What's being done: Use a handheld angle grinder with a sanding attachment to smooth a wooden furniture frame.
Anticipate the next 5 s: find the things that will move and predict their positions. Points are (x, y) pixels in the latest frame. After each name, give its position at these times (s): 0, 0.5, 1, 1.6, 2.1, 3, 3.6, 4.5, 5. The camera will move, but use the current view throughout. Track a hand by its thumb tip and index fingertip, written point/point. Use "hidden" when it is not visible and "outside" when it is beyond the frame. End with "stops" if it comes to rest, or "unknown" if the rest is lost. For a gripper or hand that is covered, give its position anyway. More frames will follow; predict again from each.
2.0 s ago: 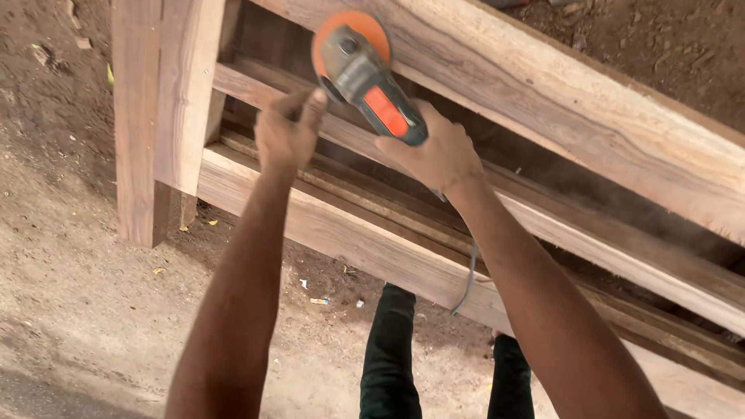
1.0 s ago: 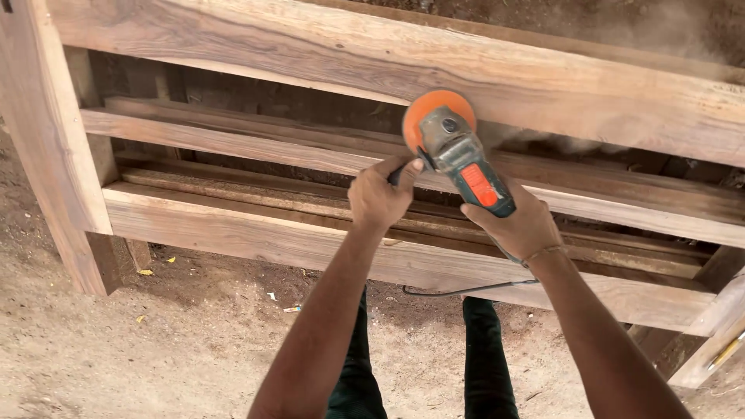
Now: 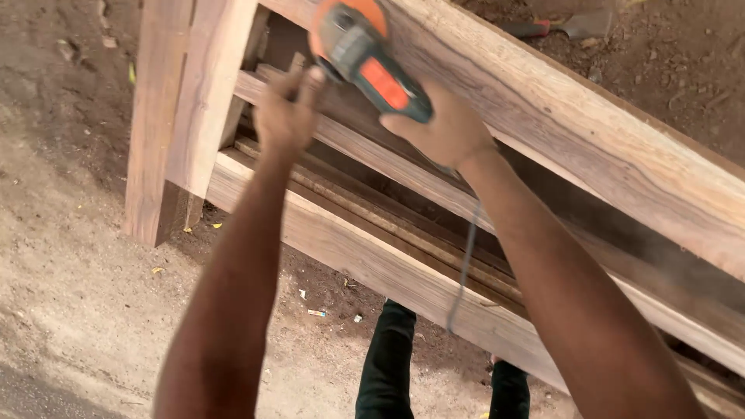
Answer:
angle grinder with orange sanding disc: (363, 56) (499, 96) (623, 167) (720, 236) outside (544, 170) (659, 256) outside (626, 262)
left hand: (331, 78)/(312, 79) (454, 95)/(437, 99) (579, 159)/(555, 162) (684, 224)/(653, 224) outside/(731, 265) (529, 154)/(510, 141) (632, 244)/(611, 234) outside (628, 255)/(614, 236)
right hand: (389, 128)/(410, 99) (505, 162)/(522, 127) (619, 229)/(635, 198) (708, 294)/(730, 267) outside (524, 223)/(524, 212) (646, 308)/(657, 288) (743, 381)/(730, 370) (610, 308)/(607, 280)

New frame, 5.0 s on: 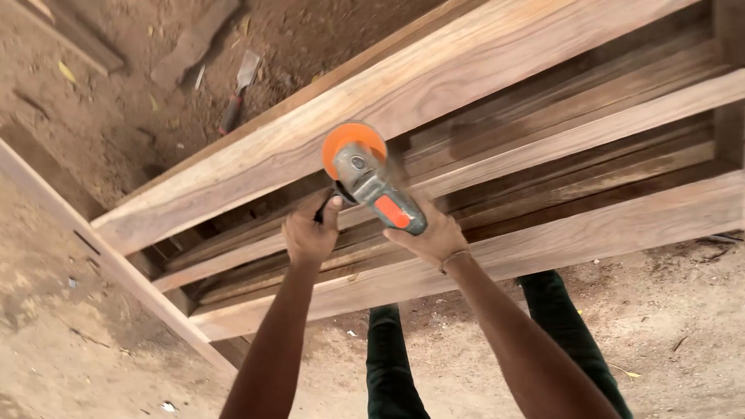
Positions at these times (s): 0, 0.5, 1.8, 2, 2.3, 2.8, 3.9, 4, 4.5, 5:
angle grinder with orange sanding disc: (371, 189) (406, 142) (506, 63) (468, 91) (440, 112) (385, 138) (553, 102) (538, 114) (503, 144) (441, 156)
left hand: (338, 199)/(331, 189) (369, 150)/(361, 150) (466, 58)/(449, 64) (433, 88)/(423, 88) (404, 111)/(396, 111) (356, 144)/(351, 146) (526, 87)/(509, 80) (514, 100)/(497, 95) (477, 134)/(464, 130) (415, 159)/(406, 151)
right hand: (385, 234)/(408, 194) (419, 203)/(442, 187) (512, 129)/(521, 124) (473, 155)/(484, 149) (445, 174)/(462, 167) (413, 196)/(430, 177) (544, 161)/(547, 157) (530, 171)/(534, 167) (496, 199)/(507, 184) (461, 211)/(478, 189)

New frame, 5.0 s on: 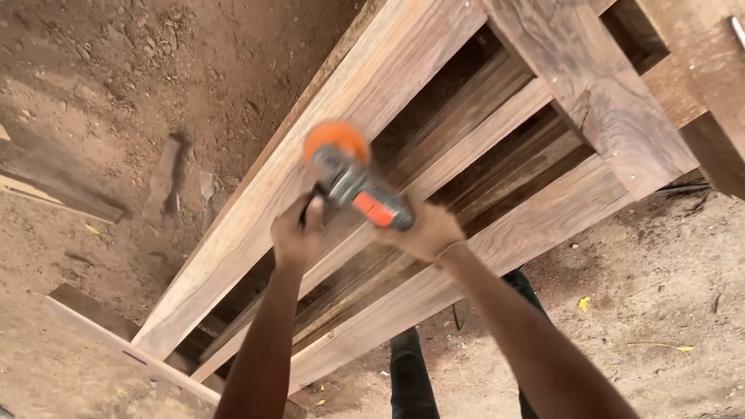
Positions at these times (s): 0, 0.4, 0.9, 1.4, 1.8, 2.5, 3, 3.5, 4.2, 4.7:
angle grinder with orange sanding disc: (347, 185) (454, 29) (366, 132) (309, 188) (273, 248) (513, 64) outside outside outside outside
left hand: (320, 196)/(318, 189) (396, 41)/(382, 50) (325, 149)/(324, 149) (276, 209)/(278, 209) (261, 269)/(269, 268) (460, 73)/(447, 83) outside outside outside outside
right hand: (373, 232)/(401, 201) (447, 108)/(468, 108) (384, 188)/(407, 176) (333, 234)/(357, 216) (302, 280)/(326, 251) (527, 124)/(545, 113) outside outside outside outside

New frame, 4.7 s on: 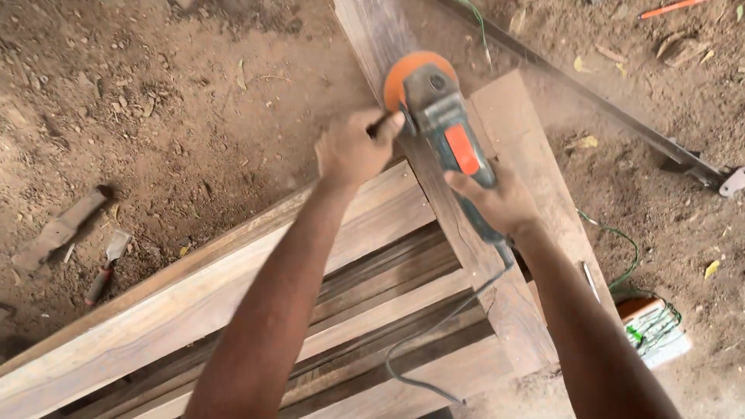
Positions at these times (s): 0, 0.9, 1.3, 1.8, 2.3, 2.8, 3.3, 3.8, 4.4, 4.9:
angle grinder with orange sanding disc: (445, 119) (417, 119) (487, 227) (469, 231) (491, 294) (457, 165) (514, 307) (514, 315) (496, 310) (532, 375)
left hand: (402, 116)/(389, 125) (373, 125)/(367, 142) (449, 225)/(436, 227) (437, 239)/(427, 232) (456, 286)/(440, 286) (416, 163)/(401, 170) (491, 296)/(473, 288) (490, 305)/(467, 303) (471, 303)/(457, 299) (513, 361)/(494, 355)
right hand: (451, 178)/(467, 172) (425, 181)/(452, 161) (490, 280)/(506, 264) (474, 290)/(484, 274) (488, 340)/(497, 320) (459, 228)/(486, 214) (503, 354)/(513, 346) (502, 362)/(512, 338) (490, 357)/(497, 344) outside/(521, 405)

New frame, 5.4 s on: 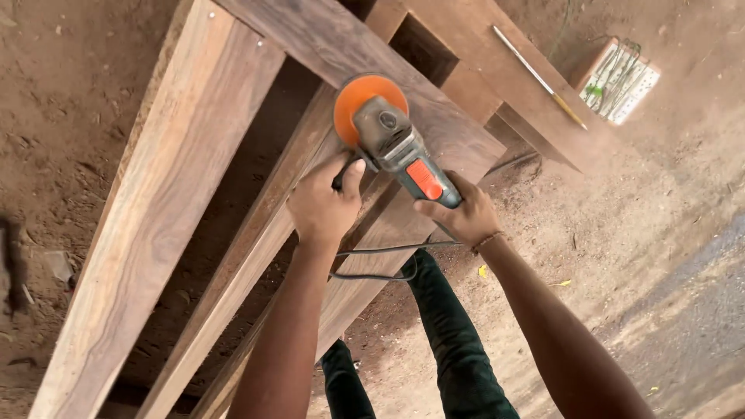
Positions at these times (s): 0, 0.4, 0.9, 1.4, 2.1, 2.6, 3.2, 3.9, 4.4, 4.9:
angle grinder with orange sanding disc: (402, 154) (462, 199) (454, 174) (488, 179) (504, 240) (561, 257) (470, 287) outside outside outside
left hand: (367, 163)/(357, 165) (427, 200)/(411, 201) (418, 176)/(400, 175) (455, 176)/(441, 178) (484, 233)/(468, 225) (539, 249)/(512, 237) (411, 329)/(396, 307) outside outside outside
right hand: (425, 207)/(446, 179) (466, 249)/(477, 230) (463, 226)/(475, 196) (492, 225)/(499, 204) (495, 283)/(501, 262) (538, 296)/(543, 263) (474, 319)/(489, 285) outside/(347, 415) unknown

